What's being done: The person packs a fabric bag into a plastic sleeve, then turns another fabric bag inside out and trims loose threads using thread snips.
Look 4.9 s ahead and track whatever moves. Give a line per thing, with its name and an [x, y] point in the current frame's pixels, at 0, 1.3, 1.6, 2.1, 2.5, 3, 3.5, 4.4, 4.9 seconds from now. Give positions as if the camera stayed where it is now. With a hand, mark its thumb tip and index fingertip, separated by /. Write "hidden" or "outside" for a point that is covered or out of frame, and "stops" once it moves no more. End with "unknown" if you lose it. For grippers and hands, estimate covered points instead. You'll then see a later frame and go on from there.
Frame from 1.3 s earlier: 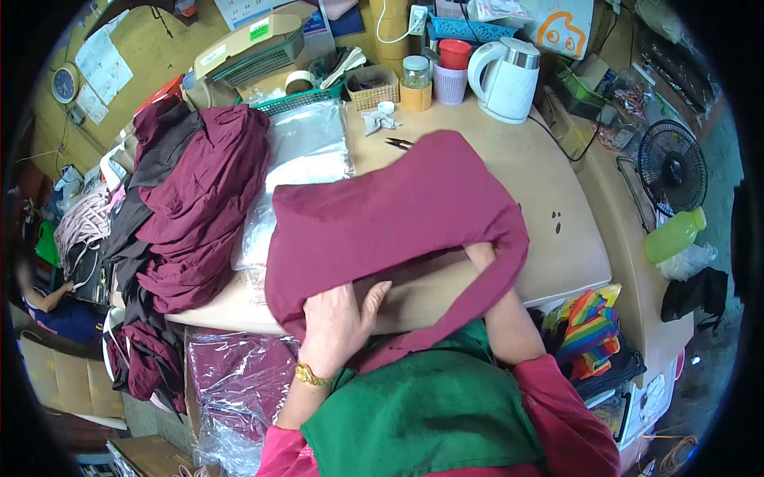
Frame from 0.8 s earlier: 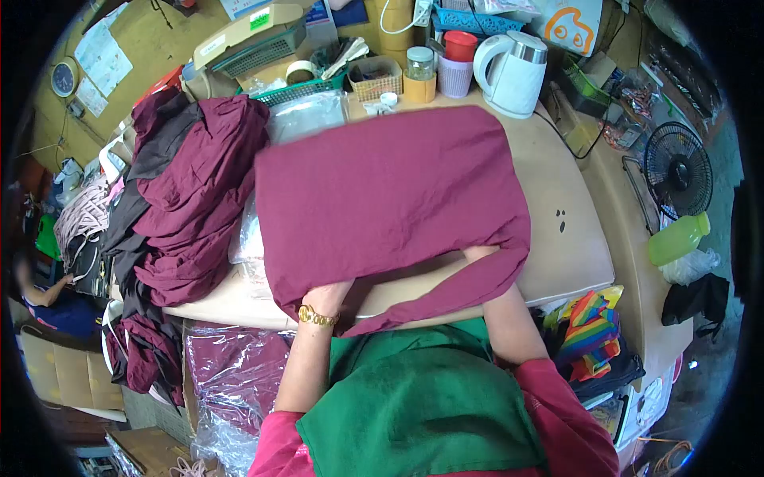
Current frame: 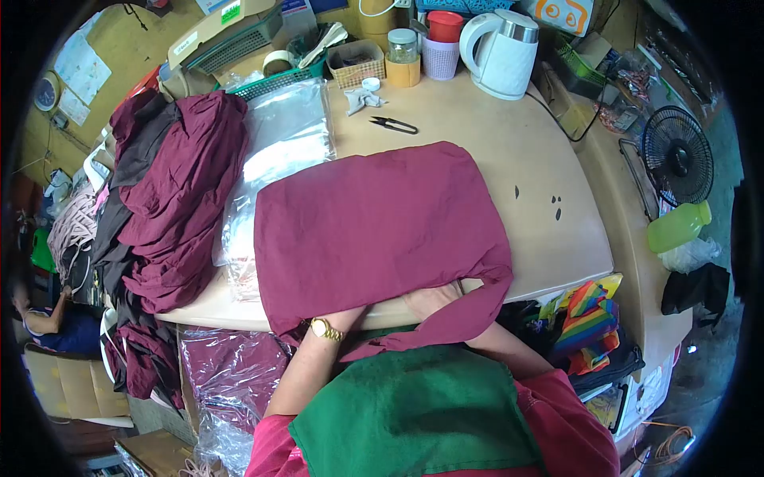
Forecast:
maroon fabric shoulder bag: [380, 233] [380, 219] [384, 215] [392, 222] [385, 190] [374, 201] [388, 186] [363, 213] [366, 209]
black thread snips: [394, 124] [394, 124] [394, 124] [394, 124] [394, 124] [390, 85] [470, 225] [457, 230] [452, 221]
left hand: [374, 277]/[367, 258] [349, 280]/[346, 256] [362, 346]/[374, 319] [290, 197]/[286, 185] [290, 192]/[290, 182] [419, 318]/[423, 290] [413, 245]/[413, 238] [438, 255]/[436, 240] [437, 242]/[432, 242]
right hand: [400, 287]/[399, 267] [424, 248]/[425, 232] [477, 320]/[467, 314] [454, 133]/[452, 125] [426, 74]/[431, 64] [396, 103]/[396, 96] [483, 224]/[473, 215] [447, 236]/[461, 240] [445, 233]/[454, 237]

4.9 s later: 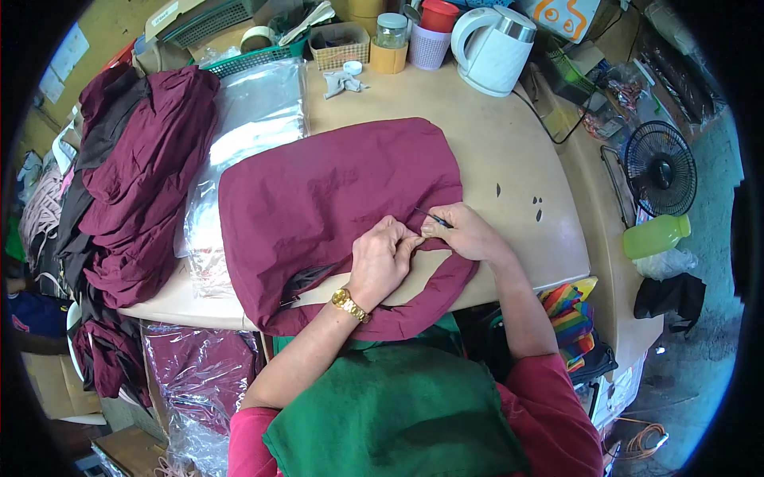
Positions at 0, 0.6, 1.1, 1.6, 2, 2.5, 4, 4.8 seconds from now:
black thread snips: [436, 218] [432, 208] [431, 218] [418, 239] [420, 230] [411, 221] [410, 246] [413, 235]
left hand: [416, 239]/[410, 239] [403, 231]/[400, 236] [412, 233]/[410, 231] [394, 212]/[394, 220] [395, 232]/[399, 226] [400, 233]/[397, 233] [397, 228]/[390, 233] [382, 252]/[379, 239]
right hand: [424, 229]/[433, 234] [418, 213]/[423, 218] [432, 214]/[432, 216] [412, 239]/[416, 225] [414, 223]/[420, 221] [419, 224]/[423, 212] [415, 247]/[421, 237] [417, 235]/[423, 231]

